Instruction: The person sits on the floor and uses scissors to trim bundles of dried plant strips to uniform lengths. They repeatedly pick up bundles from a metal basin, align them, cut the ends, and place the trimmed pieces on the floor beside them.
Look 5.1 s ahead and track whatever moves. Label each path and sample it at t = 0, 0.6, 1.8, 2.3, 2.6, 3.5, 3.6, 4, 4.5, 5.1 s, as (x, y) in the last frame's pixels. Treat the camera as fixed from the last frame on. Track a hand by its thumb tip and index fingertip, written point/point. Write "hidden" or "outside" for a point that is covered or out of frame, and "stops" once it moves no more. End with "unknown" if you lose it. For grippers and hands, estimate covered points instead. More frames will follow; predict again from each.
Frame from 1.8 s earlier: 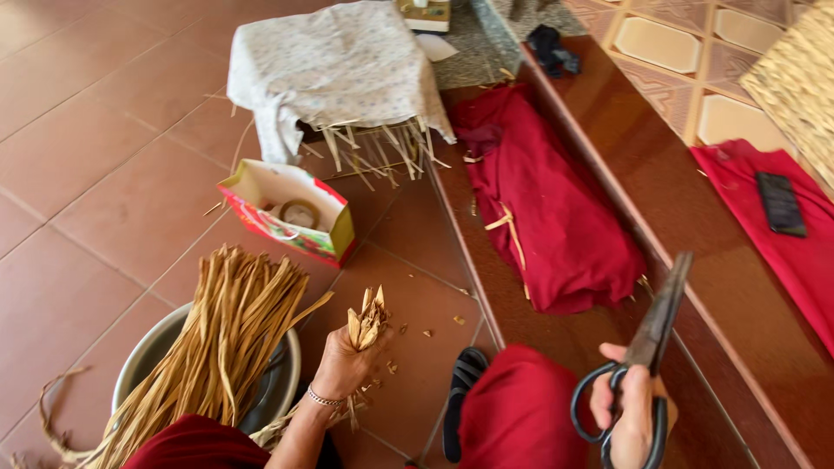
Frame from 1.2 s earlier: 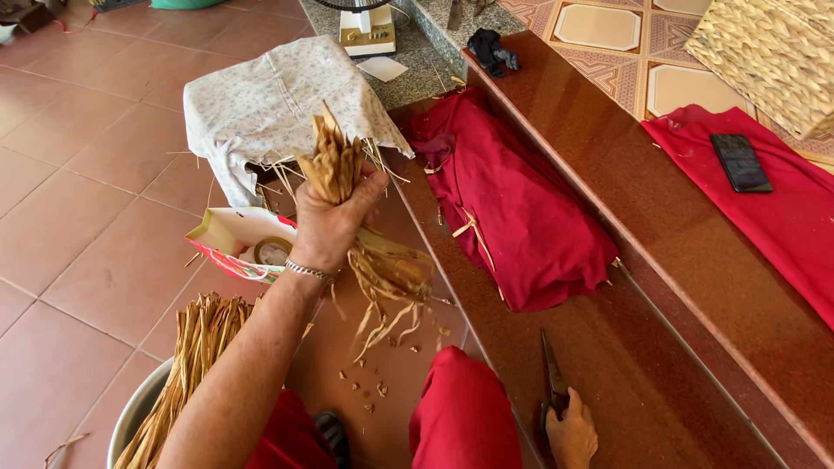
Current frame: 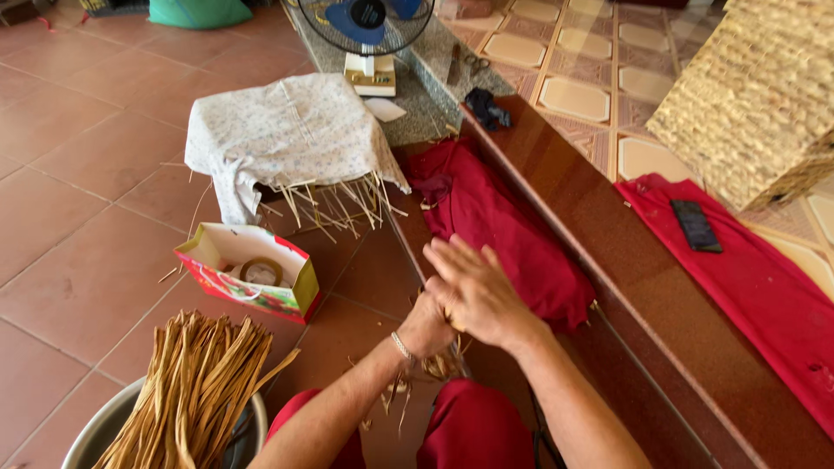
large black-handled scissors: (541, 430) (541, 430) (541, 430) (541, 430) (546, 412) (554, 443) (548, 446) (532, 408) (539, 399) (526, 359)
bundle of dried plant strips: (424, 352) (400, 267) (462, 340) (411, 328) (405, 325) (389, 326) (387, 325) (381, 328) (384, 331) (397, 350)
left hand: (463, 324)/(469, 313) (377, 167)/(371, 156) (454, 377)/(450, 289) (426, 316)/(426, 331) (417, 312)/(424, 334) (395, 312)/(405, 332) (393, 313)/(405, 332) (387, 311)/(399, 332) (393, 318)/(401, 337) (414, 344)/(406, 358)
right hand: (437, 274)/(435, 235) (404, 328)/(406, 318) (452, 335)/(447, 329) (539, 348)/(557, 325) (536, 446)/(559, 428) (545, 457)/(518, 445) (536, 462)/(512, 448) (520, 425)/(484, 412) (522, 412)/(495, 405) (484, 379)/(488, 361)

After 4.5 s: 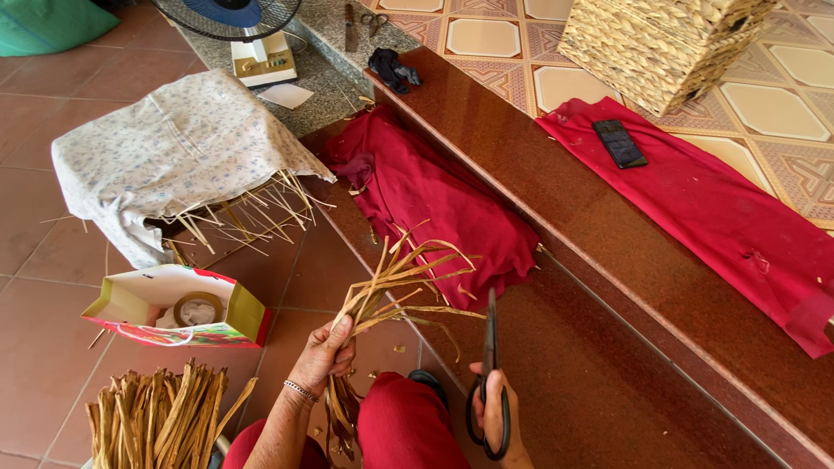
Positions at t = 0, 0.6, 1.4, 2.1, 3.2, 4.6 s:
large black-handled scissors: (490, 369) (454, 342) (470, 370) (467, 349) (495, 381) (473, 383)
bundle of dried plant strips: (340, 334) (359, 349) (335, 338) (314, 336) (300, 351) (285, 367)
left hand: (346, 318)/(361, 333) (374, 338)/(371, 354) (343, 326)/(336, 350) (315, 324)/(340, 339) (308, 347)/(316, 362) (293, 362)/(314, 364)
right hand: (498, 369)/(474, 368) (451, 352)/(453, 331) (456, 390)/(478, 354) (452, 354)/(479, 323) (511, 394)/(476, 377) (490, 389)/(460, 379)

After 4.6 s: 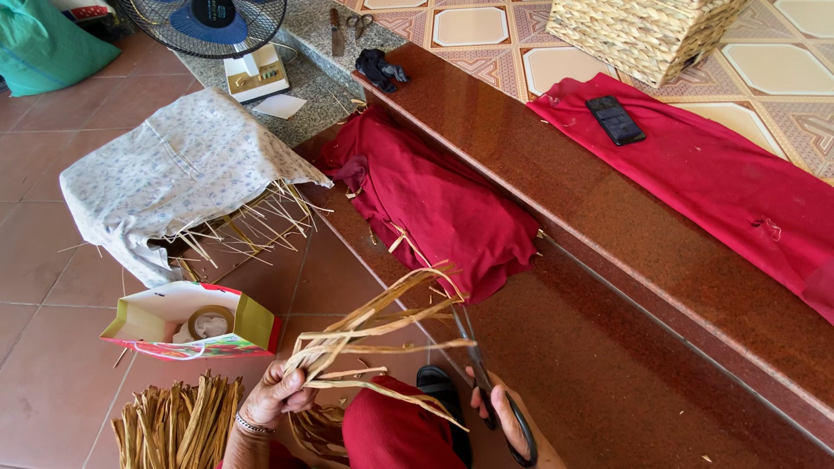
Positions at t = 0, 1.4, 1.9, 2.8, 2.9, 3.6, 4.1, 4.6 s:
large black-handled scissors: (481, 374) (500, 383) (506, 378) hidden hidden (514, 371) stops
bundle of dried plant strips: (294, 371) (278, 363) (286, 362) (502, 359) (543, 359) (712, 458) (699, 437) (699, 437)
left hand: (302, 366)/(323, 367) (261, 351)/(281, 388) (275, 350)/(306, 369) (485, 391)/(495, 376) (515, 394)/(527, 369) (446, 366)/(451, 344) (440, 357)/(446, 343) (334, 373)/(341, 364)
right hand: (500, 378)/(472, 371) (486, 381)/(498, 401) (504, 401)/(517, 367) (524, 374)/(501, 343) (562, 375)/(548, 360) outside (621, 458)/(616, 455) (615, 391)/(632, 383)

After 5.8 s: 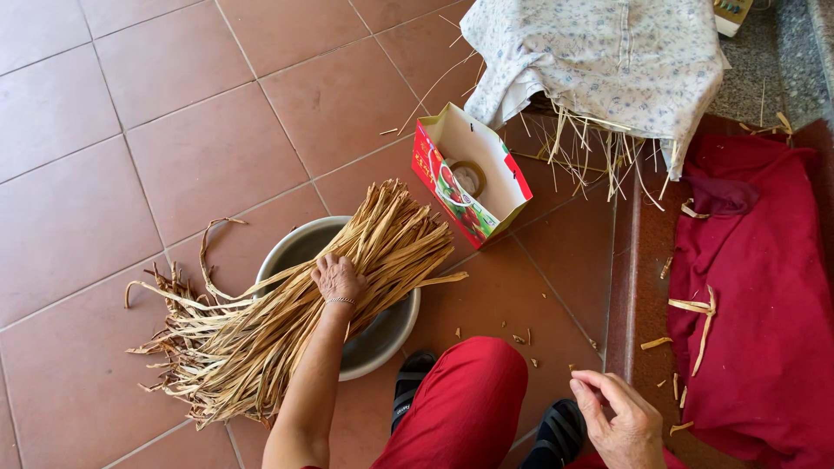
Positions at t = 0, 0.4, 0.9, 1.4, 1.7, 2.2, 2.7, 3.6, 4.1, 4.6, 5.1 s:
bundle of dried plant strips: hidden (341, 280) (436, 364) (540, 377) (503, 374) (526, 349) (591, 316) (615, 346) (603, 346) (559, 333) (554, 349)
left hand: (362, 274)/(349, 262) (371, 267)/(359, 263) (463, 375)/(465, 358) (384, 410)/(371, 404) (336, 428)/(333, 374) (600, 370)/(598, 341) (661, 308)/(665, 293) (652, 340)/(656, 336) (651, 364)/(654, 350) (607, 355)/(605, 347) (601, 353)/(592, 363)
right hand: (576, 381)/(578, 372) (571, 380)/(572, 371) (488, 396)/(474, 353) (663, 348)/(638, 348) (595, 349)/(582, 346) (527, 336)/(525, 339) (623, 332)/(608, 321) (667, 345)/(660, 338) (665, 346)/(663, 336) outside outside

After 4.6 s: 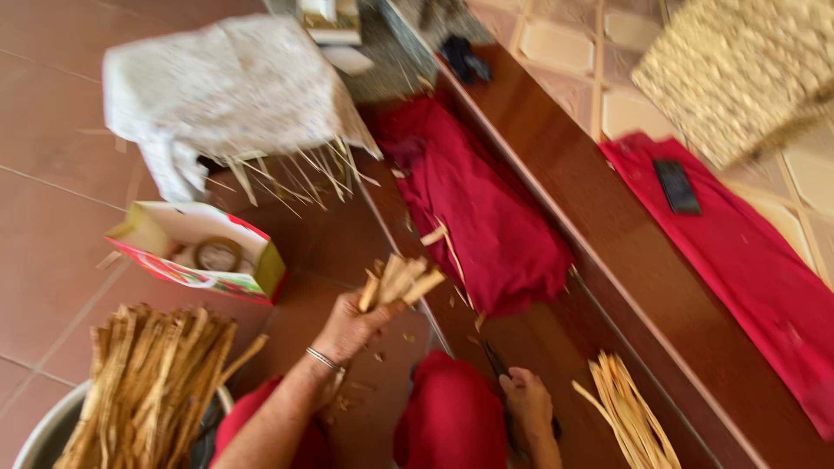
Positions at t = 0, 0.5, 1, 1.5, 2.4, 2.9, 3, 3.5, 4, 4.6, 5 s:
large black-handled scissors: (503, 378) (512, 408) (536, 393) (505, 299) (464, 284) (438, 294) (441, 286) (453, 284) (416, 305) (411, 326) (410, 327)
bundle of dried plant strips: (358, 319) (361, 334) (367, 328) (361, 315) (372, 332) (359, 326) (360, 332) (361, 341) (348, 327) stops
left hand: (399, 307)/(398, 301) (393, 309)/(397, 321) (405, 301)/(405, 295) (387, 281)/(390, 284) (401, 312)/(405, 312) (386, 306)/(384, 304) (390, 310)/(387, 307) (384, 309)/(394, 316) (375, 300)/(370, 301) (379, 303)/(375, 305) (370, 296)/(370, 308)
right hand: (500, 368)/(511, 357) (510, 426)/(534, 394) (522, 378)/(537, 382) (506, 310)/(479, 294) (428, 304)/(441, 273) (405, 315)/(418, 291) (405, 308)/(421, 281) (418, 307)/(431, 277) (416, 310)/(402, 302) (414, 335)/(404, 324) (417, 339)/(400, 326)

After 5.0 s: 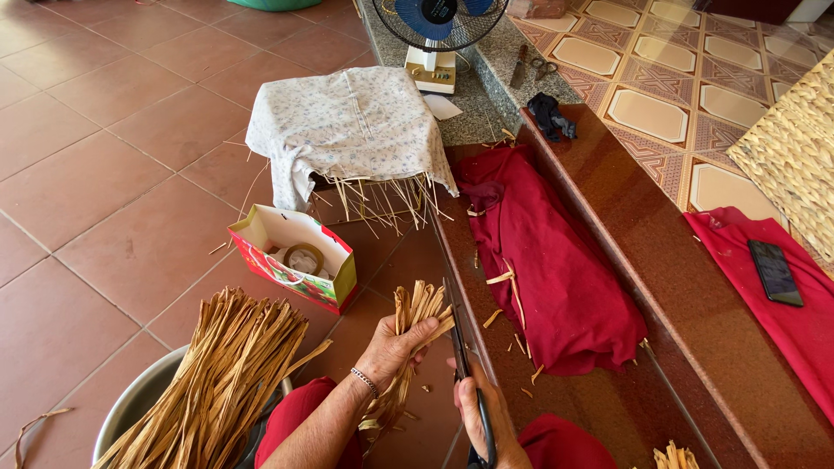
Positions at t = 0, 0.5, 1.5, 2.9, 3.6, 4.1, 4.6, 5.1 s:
large black-handled scissors: (463, 362) (461, 365) (471, 367) (467, 364) (465, 368) (466, 366) (469, 367) (496, 364)
left hand: (432, 324)/(429, 335) (438, 330)/(434, 338) (433, 330)/(431, 337) (437, 334)/(431, 358) (433, 323)/(436, 319) (435, 328)/(438, 326) (441, 339)/(444, 337) (444, 344)/(437, 320)
right hand: (470, 376)/(452, 360) (475, 377)/(450, 370) (478, 377)/(461, 358) (476, 380)/(459, 364) (472, 383)/(451, 377) (472, 383)/(464, 365) (471, 384)/(465, 370) (471, 379)/(473, 358)

